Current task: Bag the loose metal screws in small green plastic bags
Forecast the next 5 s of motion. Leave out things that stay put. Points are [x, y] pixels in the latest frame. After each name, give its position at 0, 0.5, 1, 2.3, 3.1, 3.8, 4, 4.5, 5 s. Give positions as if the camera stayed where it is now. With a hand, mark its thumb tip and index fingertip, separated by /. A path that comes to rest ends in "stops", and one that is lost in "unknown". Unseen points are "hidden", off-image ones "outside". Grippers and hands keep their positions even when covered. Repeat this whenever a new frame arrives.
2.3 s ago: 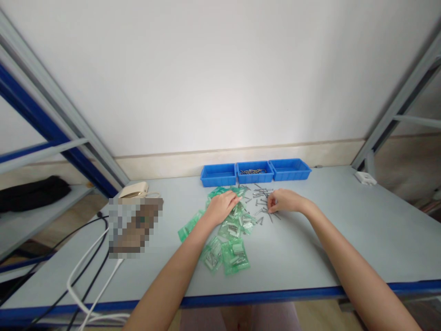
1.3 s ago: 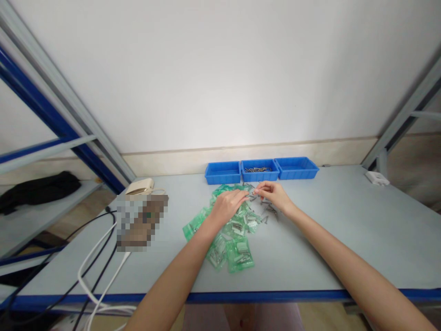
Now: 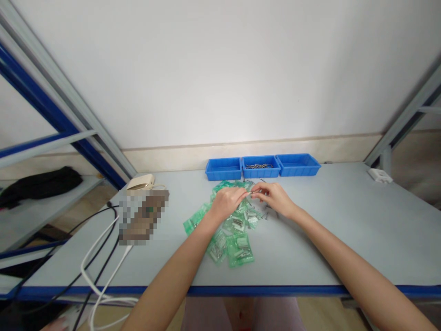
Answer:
small metal screw: hidden hidden hidden hidden hidden hidden hidden [245, 181] [252, 192]
left hand: [247, 194]/[244, 196] [248, 194]/[245, 195] [248, 195]/[245, 195] [247, 194]/[243, 196] [240, 191]/[236, 192] [237, 193]/[235, 189] [236, 192]/[234, 189] [245, 194]/[246, 185] [250, 197]/[248, 198]
right hand: [251, 195]/[251, 195] [252, 193]/[251, 194] [252, 192]/[252, 194] [251, 196]/[249, 195] [242, 183]/[240, 184] [246, 184]/[245, 185] [247, 183]/[247, 184] [249, 182]/[248, 178] [253, 194]/[251, 190]

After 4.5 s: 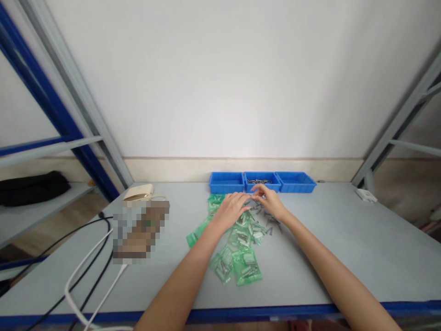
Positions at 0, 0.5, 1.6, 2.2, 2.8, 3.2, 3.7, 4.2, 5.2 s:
small metal screw: [251, 195] [258, 206] [258, 207] [259, 205] [256, 205] [256, 205] [256, 206] [255, 207] [259, 201]
left hand: [251, 208]/[252, 199] [257, 211]/[253, 212] [257, 209]/[251, 210] [256, 208]/[253, 213] [254, 206]/[254, 211] [254, 205]/[249, 216] [254, 207]/[251, 213] [251, 206]/[249, 210] [252, 203]/[246, 212]
right hand: [254, 196]/[253, 192] [260, 208]/[257, 204] [258, 207]/[257, 213] [259, 205]/[259, 215] [258, 205]/[256, 211] [257, 207]/[254, 207] [257, 208]/[254, 208] [257, 212]/[254, 212] [259, 194]/[260, 205]

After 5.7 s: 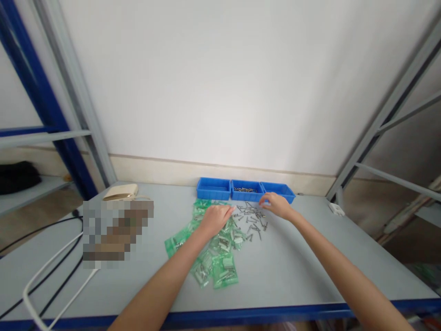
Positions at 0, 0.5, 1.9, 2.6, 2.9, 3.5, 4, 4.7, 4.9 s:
small metal screw: hidden hidden hidden hidden [270, 223] [272, 227] [246, 209] [239, 216] [239, 214]
left hand: [234, 208]/[228, 217] [234, 211]/[228, 220] [234, 213]/[228, 221] [234, 213]/[227, 220] [234, 214]/[228, 220] [235, 214]/[228, 221] [236, 215]/[240, 207] [238, 218]/[234, 219] [239, 218]/[235, 216]
right hand: [261, 205]/[260, 205] [263, 214]/[261, 214] [265, 213]/[264, 213] [277, 226]/[274, 224] [280, 230]/[270, 224] [278, 228]/[276, 232] [249, 211]/[247, 212] [242, 219]/[239, 218] [242, 215]/[239, 217]

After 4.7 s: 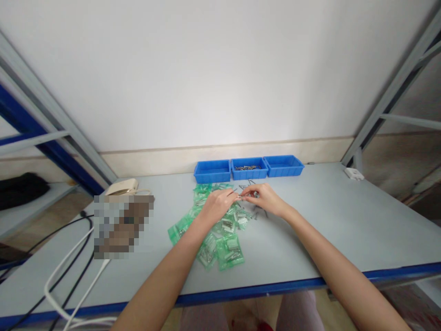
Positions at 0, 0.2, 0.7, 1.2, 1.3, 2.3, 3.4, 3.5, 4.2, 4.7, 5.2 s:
small metal screw: hidden hidden hidden hidden hidden hidden hidden [245, 200] [241, 194] stops

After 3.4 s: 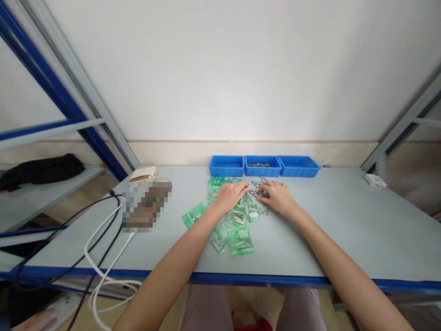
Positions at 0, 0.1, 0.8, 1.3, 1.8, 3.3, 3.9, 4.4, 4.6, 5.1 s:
small metal screw: hidden [256, 195] [253, 188] [251, 187] [251, 187] hidden hidden hidden hidden hidden
small metal screw: hidden hidden hidden hidden hidden hidden [260, 212] [259, 194] [259, 188] [255, 189]
left hand: [249, 189]/[246, 189] [249, 190]/[246, 189] [250, 190]/[248, 193] [248, 187]/[247, 191] [250, 188]/[246, 193] [250, 191]/[247, 194] [249, 193]/[245, 196] [257, 200]/[254, 192] [258, 201]/[258, 191] [252, 191]/[252, 193]
right hand: [258, 198]/[259, 195] [258, 197]/[258, 197] [256, 185]/[253, 187] [253, 188]/[251, 189] [252, 189]/[250, 190] [249, 204]/[254, 207] [262, 214]/[261, 211] [262, 198]/[259, 196] [260, 191]/[259, 187] [257, 190]/[255, 193]

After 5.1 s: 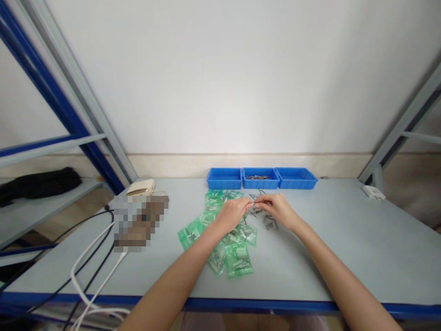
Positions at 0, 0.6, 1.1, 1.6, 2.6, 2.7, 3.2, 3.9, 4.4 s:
left hand: [250, 205]/[250, 207] [252, 206]/[251, 207] [250, 203]/[250, 206] [251, 202]/[247, 215] [250, 212]/[249, 210] [250, 212]/[249, 210] [253, 209]/[249, 206] stops
right hand: [255, 205]/[253, 207] [255, 205]/[250, 205] [253, 202]/[254, 211] [254, 205]/[252, 204] [257, 215]/[257, 210] [257, 212]/[258, 211] [258, 205]/[257, 205] [255, 202]/[253, 204] [254, 202]/[251, 204]

